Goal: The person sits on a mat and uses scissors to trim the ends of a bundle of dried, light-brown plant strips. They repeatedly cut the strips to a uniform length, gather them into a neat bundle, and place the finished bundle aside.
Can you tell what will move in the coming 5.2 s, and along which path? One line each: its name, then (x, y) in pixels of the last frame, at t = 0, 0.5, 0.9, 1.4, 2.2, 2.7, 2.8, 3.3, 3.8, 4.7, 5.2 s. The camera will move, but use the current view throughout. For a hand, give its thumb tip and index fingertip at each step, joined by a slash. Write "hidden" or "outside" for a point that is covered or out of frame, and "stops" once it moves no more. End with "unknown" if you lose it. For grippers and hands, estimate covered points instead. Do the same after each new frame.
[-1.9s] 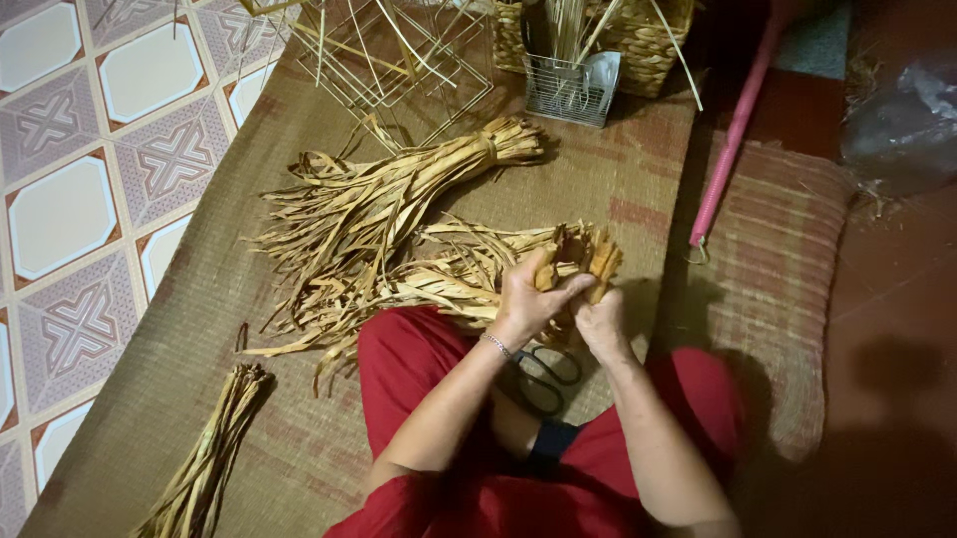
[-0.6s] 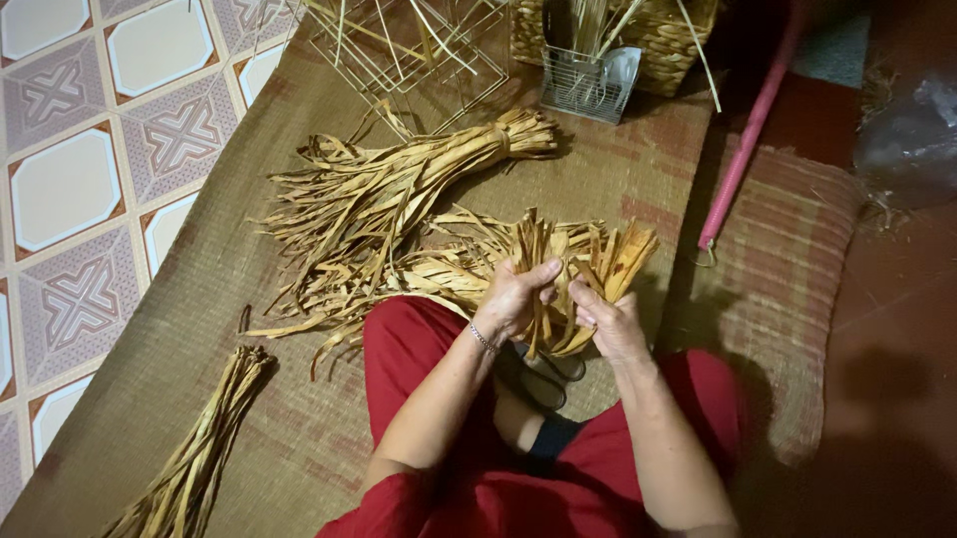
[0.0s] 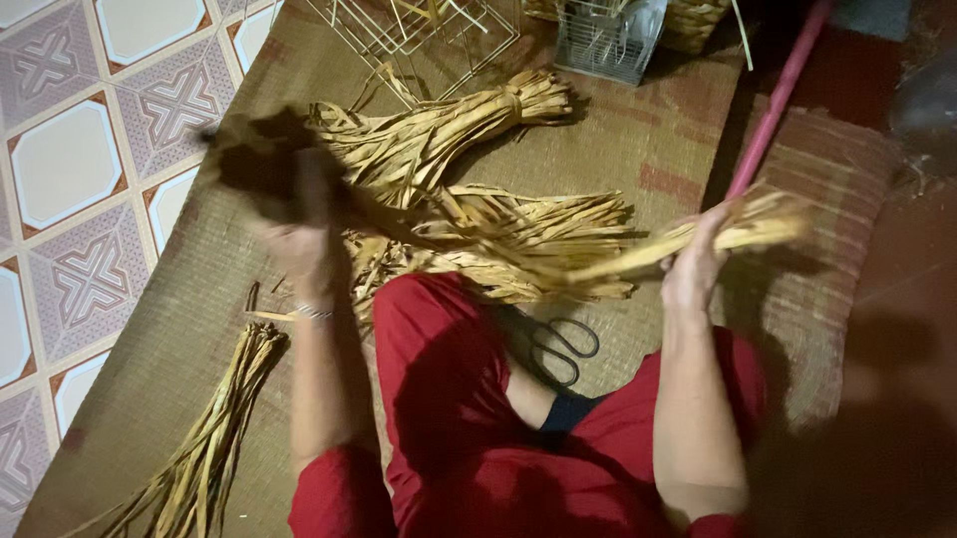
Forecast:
black metal scissors: (544, 341) (544, 341) (544, 341) (555, 343) (613, 305) (588, 315) (590, 312) (593, 310) (612, 300) (571, 329) (571, 329)
untied bundle of dried plant strips: (284, 176) (484, 223) (512, 248) (520, 251) (531, 247) (546, 258) (549, 255) (547, 259) (547, 258) (571, 266) (535, 249)
left hand: (320, 158)/(281, 131) (502, 222)/(493, 219) (537, 234)/(535, 231) (550, 241)/(549, 240) (554, 238)/(555, 243) (573, 251)/(573, 252) (576, 256)/(575, 260) (577, 260)/(575, 267) (572, 257)/(571, 264) (594, 282)/(598, 268) (560, 230)/(561, 233)
right hand: (725, 212)/(690, 219) (639, 223)/(640, 238) (606, 269)/(628, 274) (560, 342)/(570, 330) (616, 322)/(624, 280) (582, 328)/(601, 276) (582, 330)/(597, 278) (587, 313)/(587, 292) (599, 300)/(598, 281) (660, 229)/(653, 190) (577, 270)/(591, 217)

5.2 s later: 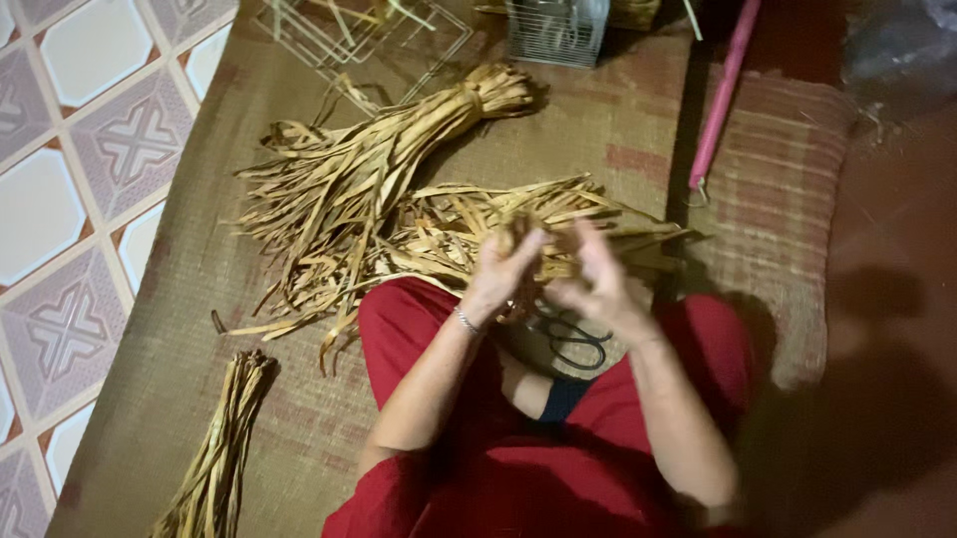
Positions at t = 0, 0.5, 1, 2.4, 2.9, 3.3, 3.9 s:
black metal scissors: (559, 330) (559, 330) (559, 330) (559, 330) (571, 345) (608, 317) (608, 317)
untied bundle of dried plant strips: (517, 257) (493, 255) (434, 252) (505, 249) (494, 246) (489, 248) (540, 265)
left hand: (540, 236)/(542, 238) (521, 241)/(506, 215) (463, 232)/(456, 211) (531, 235)/(528, 229) (516, 231)/(515, 225) (508, 228)/(504, 219) (569, 267)/(568, 257)
right hand: (560, 274)/(569, 220) (498, 316)/(508, 267) (669, 251)/(685, 257) (558, 313)/(564, 297) (570, 342)/(574, 317) (596, 327)/(599, 302) (593, 332)/(592, 312)

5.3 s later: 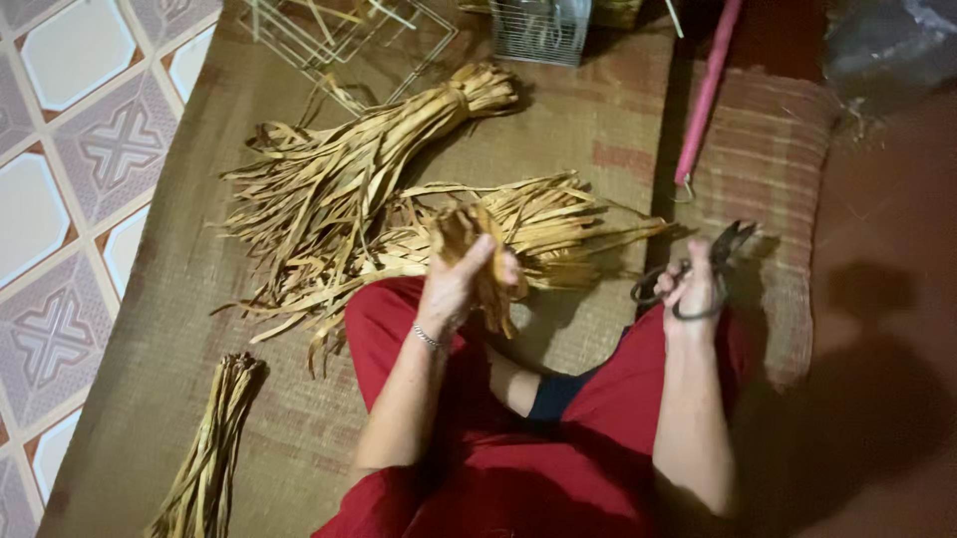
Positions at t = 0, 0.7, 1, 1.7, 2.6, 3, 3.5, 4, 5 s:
black metal scissors: (700, 269) (672, 226) (681, 197) (619, 240) (615, 241) (603, 253) (586, 274) (677, 239) (649, 180)
untied bundle of dried plant strips: (473, 254) (473, 256) (519, 254) (541, 254) (536, 256) (522, 245) (521, 247) (482, 245) (480, 247)
left hand: (490, 239)/(486, 226) (508, 256)/(495, 244) (549, 251)/(544, 249) (562, 241)/(563, 230) (557, 244)/(558, 231) (548, 231)/(543, 221) (548, 230)/(545, 227) (504, 220)/(505, 215) (503, 254)/(484, 229)
right hand: (699, 243)/(691, 253) (660, 214)/(679, 214) (637, 203)/(663, 193) (575, 246)/(602, 225) (573, 247)/(595, 234) (574, 250)/(579, 235) (575, 257)/(564, 248) (705, 211)/(661, 223) (635, 173)/(635, 171)

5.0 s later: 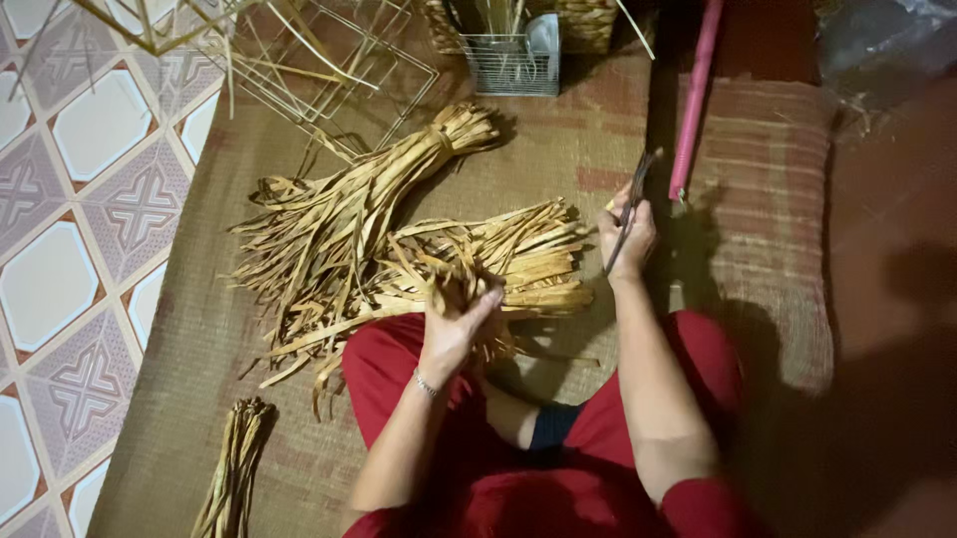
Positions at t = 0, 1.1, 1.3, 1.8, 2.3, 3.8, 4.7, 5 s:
black metal scissors: (628, 212) (558, 299) (553, 308) (585, 279) (611, 287) (586, 290) (598, 289) (568, 325)
untied bundle of dried plant strips: (464, 296) (463, 290) (466, 289) (462, 292) (256, 270) (491, 325) (507, 307) (482, 298)
left hand: (486, 301)/(467, 277) (493, 266)/(487, 263) (495, 268)/(493, 270) (492, 273)/(489, 266) (303, 247)/(271, 214) (513, 342)/(532, 303) (538, 318)/(537, 306) (513, 297)/(509, 293)
right hand: (615, 205)/(615, 203) (542, 285)/(532, 275) (529, 301)/(530, 278) (598, 257)/(561, 275) (588, 293)/(600, 283) (566, 312)/(561, 286) (555, 296)/(574, 271) (559, 322)/(546, 297)

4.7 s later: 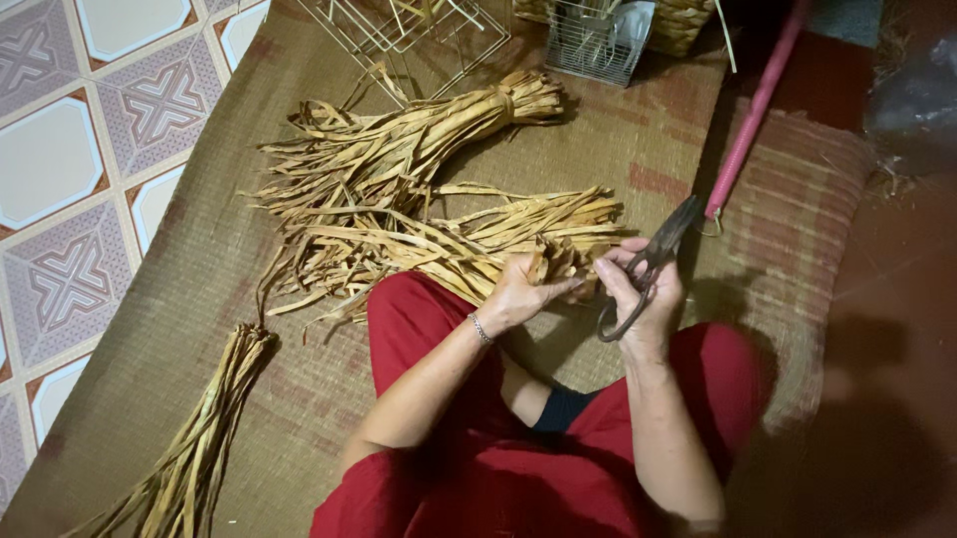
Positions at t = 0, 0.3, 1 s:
black metal scissors: (649, 266) (610, 295) (608, 303)
untied bundle of dried plant strips: (544, 269) (525, 254) (531, 255)
left hand: (573, 285)/(574, 274) (556, 259)/(552, 255) (560, 256)/(547, 261)
right hand: (604, 265)/(628, 243) (605, 289)/(589, 266) (605, 291)/(583, 287)

